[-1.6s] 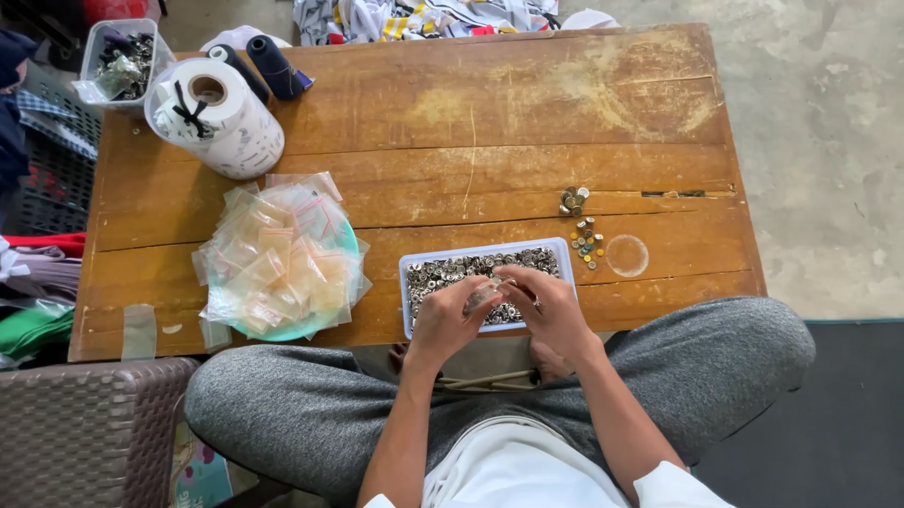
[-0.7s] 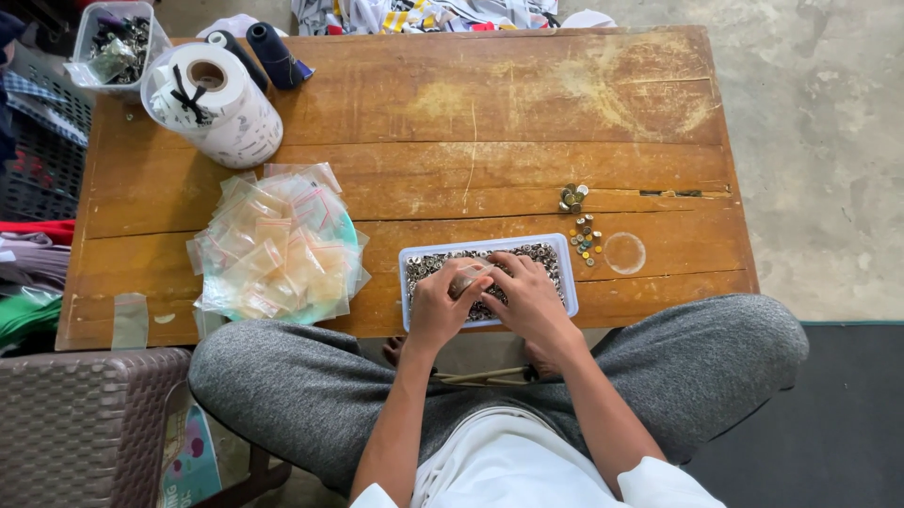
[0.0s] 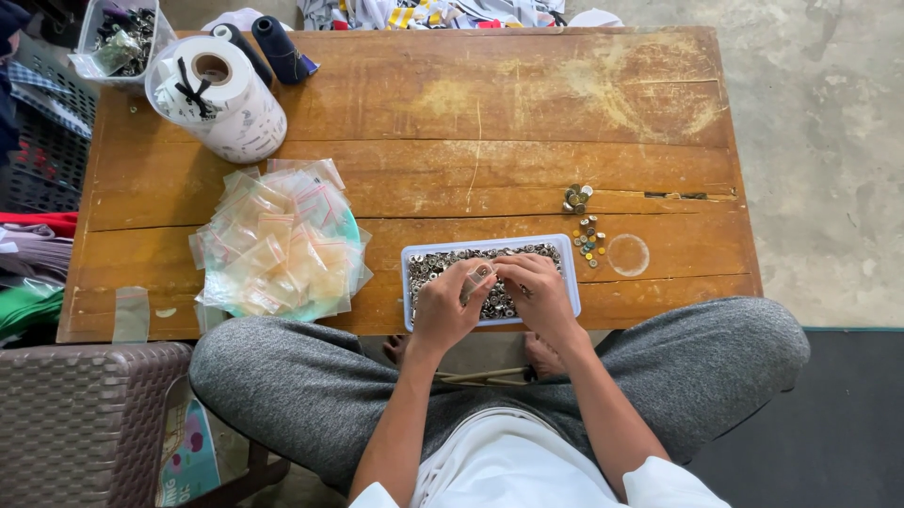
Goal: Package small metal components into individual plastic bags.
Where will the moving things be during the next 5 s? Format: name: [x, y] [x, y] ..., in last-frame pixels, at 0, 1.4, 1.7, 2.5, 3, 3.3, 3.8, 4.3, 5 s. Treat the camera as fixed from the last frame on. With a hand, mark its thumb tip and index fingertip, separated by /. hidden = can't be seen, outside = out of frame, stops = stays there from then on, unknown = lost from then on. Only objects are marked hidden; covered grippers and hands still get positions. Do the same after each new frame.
small clear zip bag: [476, 279] [473, 274] [473, 275] [471, 272] [462, 259] stops
left hand: [495, 278]/[492, 269] [489, 274]/[490, 266] [491, 275]/[488, 268] [488, 278]/[484, 265] [485, 277]/[463, 247] [479, 270]/[465, 251] [489, 279]/[469, 262] [484, 269]/[468, 256] [479, 268]/[463, 256]
right hand: [502, 275]/[489, 276] [490, 280]/[489, 279] [501, 264]/[490, 261] [506, 260]/[497, 255] [489, 270]/[487, 257] [488, 273]/[489, 258] [486, 294]/[479, 276] [490, 282]/[481, 275] [494, 276]/[482, 272]

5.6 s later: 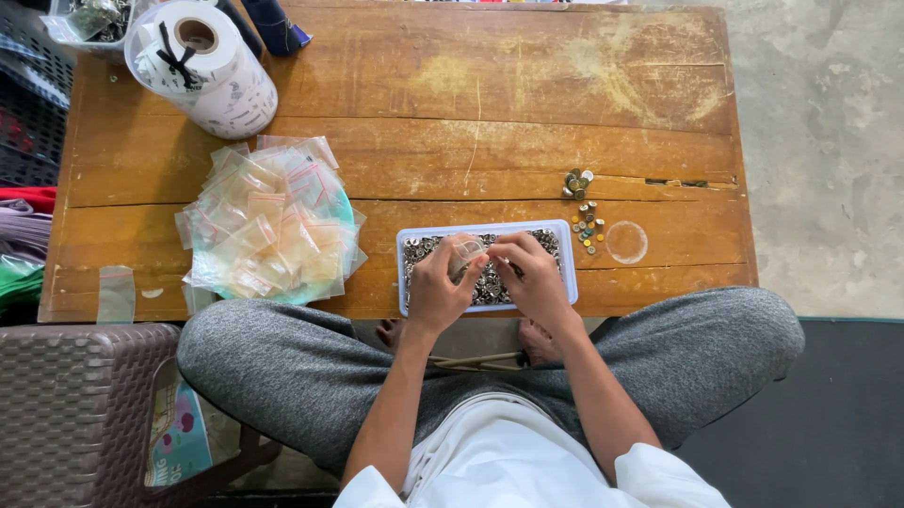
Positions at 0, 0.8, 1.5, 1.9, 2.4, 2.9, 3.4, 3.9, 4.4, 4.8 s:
small clear zip bag: [466, 257] [469, 264] [463, 261] [462, 261] [476, 266] [472, 261] [469, 243] [473, 232] [477, 254] [479, 252]
left hand: [488, 260]/[473, 244] [494, 266]/[484, 258] [486, 257]/[478, 248] [484, 257]/[476, 248] [497, 273]/[485, 258] [496, 271]/[487, 249] [483, 255]/[471, 230] [487, 256]/[484, 231] [488, 262]/[487, 250] [495, 264]/[486, 258]
right hand: [494, 260]/[485, 256] [508, 247]/[501, 241] [494, 266]/[483, 263] [495, 260]/[485, 255] [497, 254]/[494, 246] [514, 243]/[507, 237] [520, 256]/[513, 238] [522, 304]/[514, 254] [518, 297]/[505, 271] [518, 274]/[504, 265]

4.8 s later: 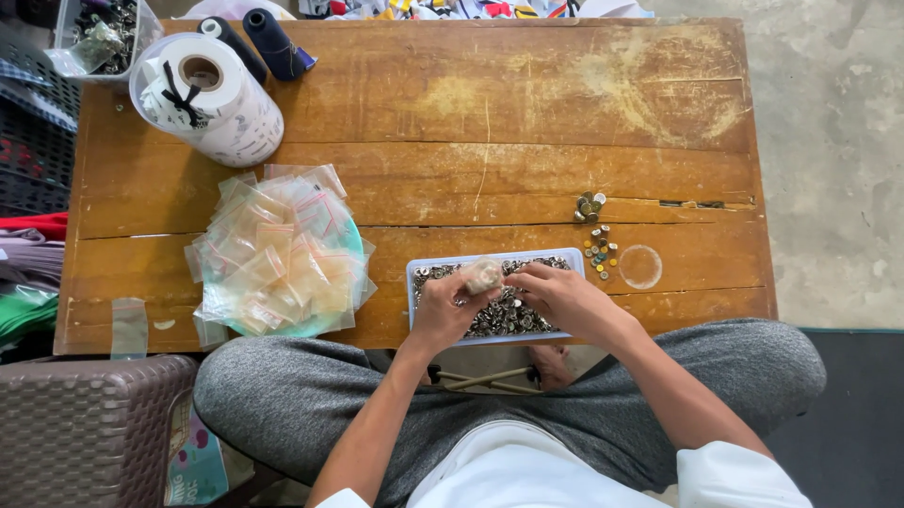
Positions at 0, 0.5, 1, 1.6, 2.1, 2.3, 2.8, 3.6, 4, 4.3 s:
small clear zip bag: [482, 277] [475, 280] [477, 285] [482, 292] [487, 301] [487, 302] [476, 281] [482, 283] [482, 290] [490, 301]
left hand: [498, 289]/[488, 282] [494, 286]/[488, 275] [504, 296]/[488, 282] [507, 304]/[490, 286] [510, 311]/[496, 289] [512, 314]/[497, 292] [500, 293]/[490, 266] [497, 296]/[488, 281] [506, 304]/[490, 279] [510, 311]/[498, 288]
right hand: [522, 296]/[507, 287] [526, 294]/[507, 287] [522, 300]/[515, 293] [524, 298]/[508, 292] [514, 299]/[506, 286] [515, 304]/[503, 299] [505, 316]/[493, 283] [521, 299]/[520, 296] stops

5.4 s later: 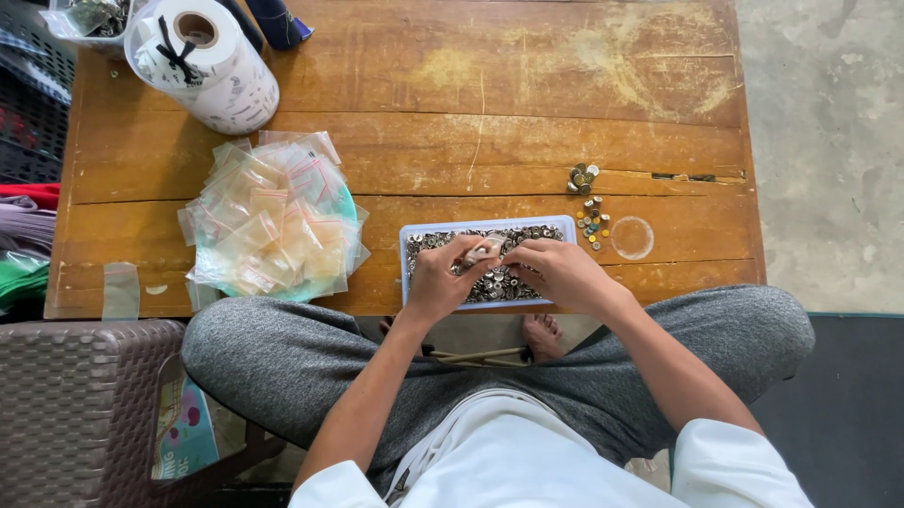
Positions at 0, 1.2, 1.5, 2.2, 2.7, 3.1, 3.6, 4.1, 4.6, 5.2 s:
small clear zip bag: [482, 251] [487, 271] [478, 258] [482, 250] [473, 256] [477, 261] [486, 270] [486, 250] [481, 251] [475, 244]
left hand: [496, 263]/[489, 247] [510, 277]/[496, 257] [501, 268]/[488, 252] [500, 263]/[487, 251] [503, 267]/[482, 245] [503, 270]/[484, 252] [511, 283]/[496, 260] [498, 269]/[488, 234] [499, 265]/[489, 246] [492, 257]/[479, 239]
right hand: [516, 271]/[508, 266] [509, 262]/[500, 259] [520, 247]/[510, 237] [515, 271]/[510, 270] [513, 267]/[508, 268] [515, 260]/[503, 257] [511, 265]/[499, 259] [511, 279]/[503, 251] [515, 277]/[510, 269] [513, 270]/[508, 270]

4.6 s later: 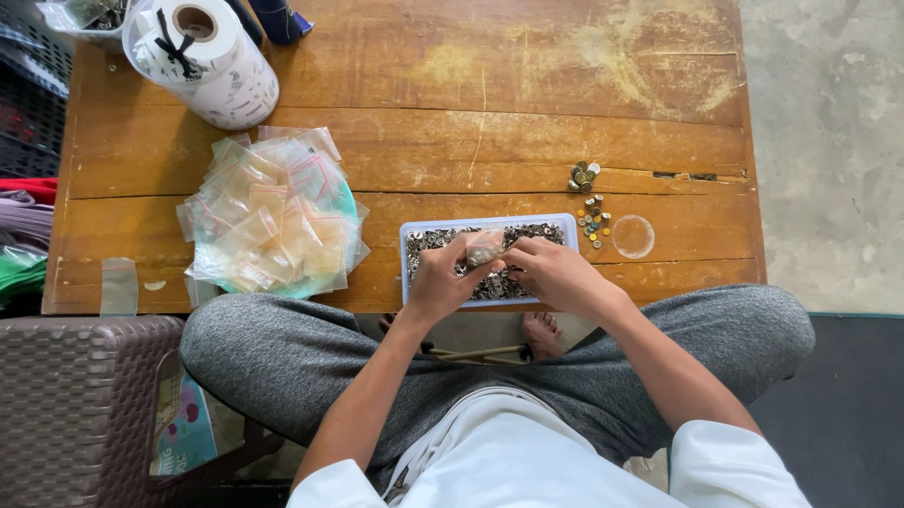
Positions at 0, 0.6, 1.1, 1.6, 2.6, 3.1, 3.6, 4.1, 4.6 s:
left hand: [500, 262]/[490, 243] [494, 255]/[481, 236] [492, 253]/[482, 230] [495, 253]/[486, 229] [504, 265]/[495, 253] [500, 268]/[491, 247] [485, 247]/[476, 227] [489, 256]/[488, 247] [499, 268]/[485, 251]
right hand: [516, 275]/[511, 267] [514, 268]/[510, 268] [507, 270]/[500, 260] [512, 268]/[504, 258] [519, 252]/[506, 249] [522, 241]/[513, 242] [504, 282]/[496, 259] [512, 267]/[500, 264] [523, 254]/[506, 254]

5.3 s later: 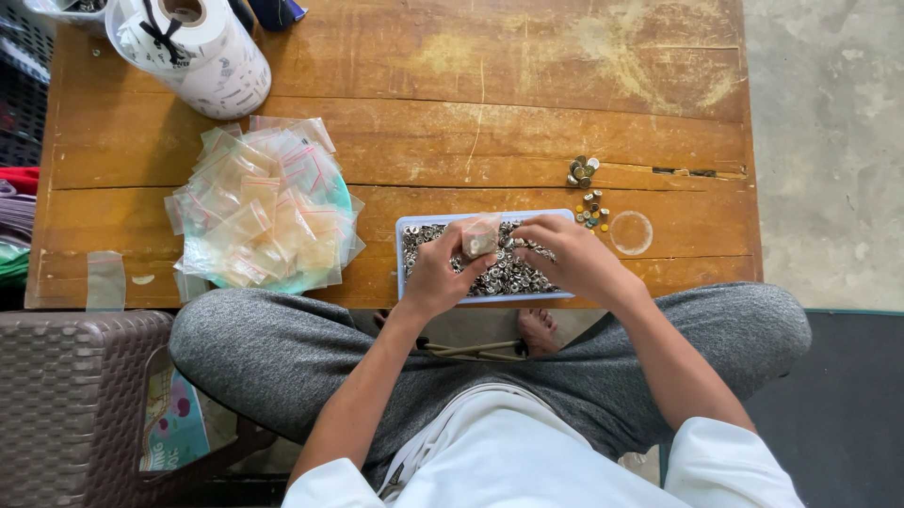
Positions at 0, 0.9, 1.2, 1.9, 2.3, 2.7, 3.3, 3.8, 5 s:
small clear zip bag: [479, 238] [469, 249] [476, 252] [489, 260] [485, 259] [484, 262] [482, 264] [482, 263] [499, 266]
left hand: [495, 260]/[481, 234] [498, 263]/[486, 228] [499, 262]/[487, 231] [514, 267]/[506, 238] [511, 264]/[498, 246] [510, 268]/[498, 253] [509, 267]/[497, 252] [510, 269]/[497, 252] [517, 263]/[515, 253]
right hand: [520, 251]/[513, 234] [512, 262]/[506, 261] [526, 251]/[506, 242] [528, 239]/[515, 228] [516, 266]/[517, 268] [517, 263]/[513, 263] [521, 263]/[520, 259] [518, 263]/[510, 257] [515, 255]/[516, 254]

